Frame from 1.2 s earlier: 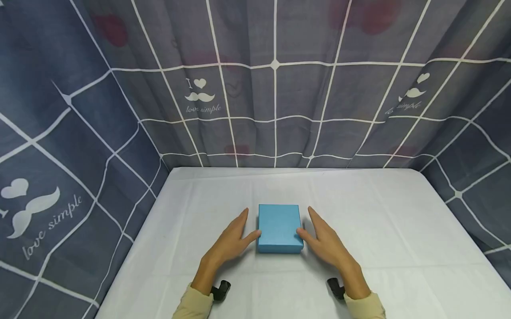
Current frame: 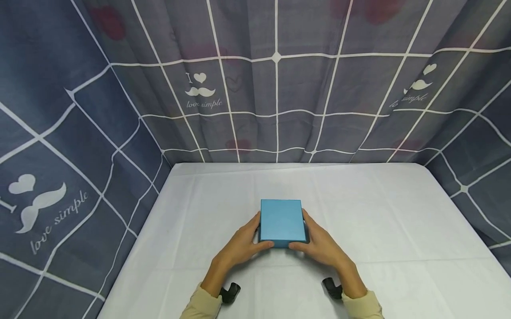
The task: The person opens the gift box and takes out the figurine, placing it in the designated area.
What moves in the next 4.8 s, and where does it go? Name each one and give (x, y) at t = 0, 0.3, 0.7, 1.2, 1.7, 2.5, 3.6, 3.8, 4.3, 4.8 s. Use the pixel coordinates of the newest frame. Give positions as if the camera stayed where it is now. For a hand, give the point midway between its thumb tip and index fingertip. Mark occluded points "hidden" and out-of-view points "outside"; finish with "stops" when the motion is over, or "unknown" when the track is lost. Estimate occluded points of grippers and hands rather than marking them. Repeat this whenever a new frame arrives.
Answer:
blue gift box lid: (282, 221) (282, 220) (283, 216) (284, 214) (276, 206) (244, 206) (235, 214) (231, 216) (227, 218) (228, 220)
left hand: (266, 227) (266, 227) (267, 222) (267, 221) (258, 216) (239, 226) (215, 223) (210, 225) (209, 230) (207, 231)

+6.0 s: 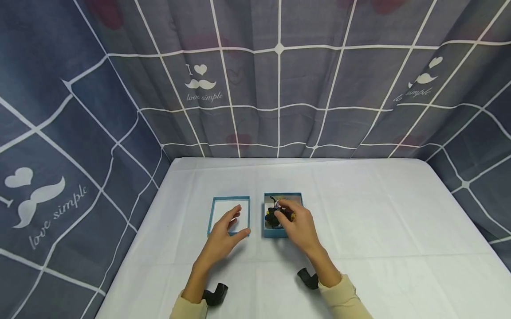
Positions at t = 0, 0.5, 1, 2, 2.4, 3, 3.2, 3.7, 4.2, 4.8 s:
purple and black Kuromi figurine: (279, 205) (279, 205) (285, 206) (285, 207) (286, 207) (300, 199) (303, 200) (305, 202) (312, 199) (326, 199)
left hand: (243, 219) (266, 218) stops
right hand: (274, 209) (283, 206) (281, 209) (282, 211) (282, 211) (295, 203) (299, 205) (302, 207) (310, 204) (325, 198)

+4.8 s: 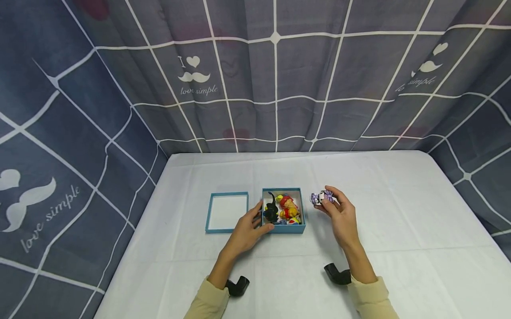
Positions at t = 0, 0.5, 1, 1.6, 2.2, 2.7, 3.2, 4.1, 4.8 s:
right hand: (323, 194) (324, 200) (321, 201) (321, 200) (320, 198) (320, 199) (320, 199) (312, 196) (270, 211)

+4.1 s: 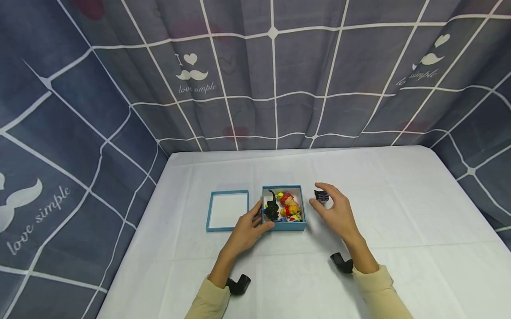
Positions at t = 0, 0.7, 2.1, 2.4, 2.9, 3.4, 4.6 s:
right hand: (312, 194) (270, 208) (270, 207) (270, 203) (267, 206) (267, 207) (270, 204)

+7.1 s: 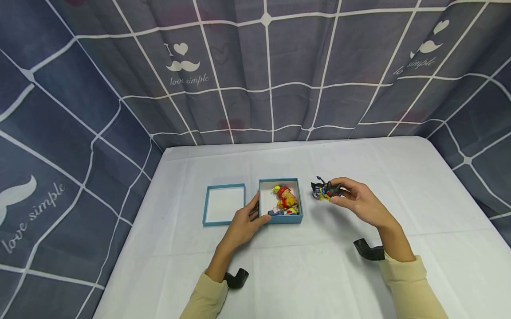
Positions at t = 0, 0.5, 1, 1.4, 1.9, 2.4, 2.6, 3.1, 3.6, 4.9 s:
black cat figurine with yellow base: (330, 191) (342, 191) (344, 190) (339, 193) (338, 190) stops
right hand: (329, 194) (342, 194) (343, 194) (337, 196) (336, 192) (335, 192) (334, 190) (334, 188) (337, 184) (295, 193)

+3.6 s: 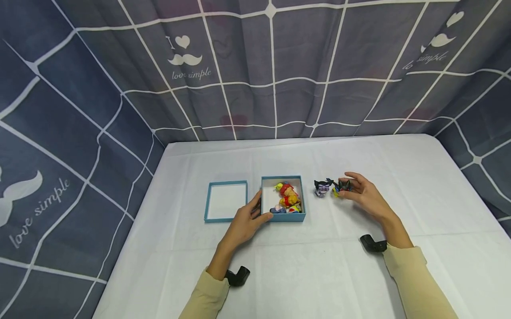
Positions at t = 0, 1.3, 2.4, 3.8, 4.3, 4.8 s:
yellow and red Winnie the Pooh figurine: (288, 195) (288, 195) (283, 190) (273, 194) stops
right hand: (342, 183) (298, 192) (274, 184) (267, 193) stops

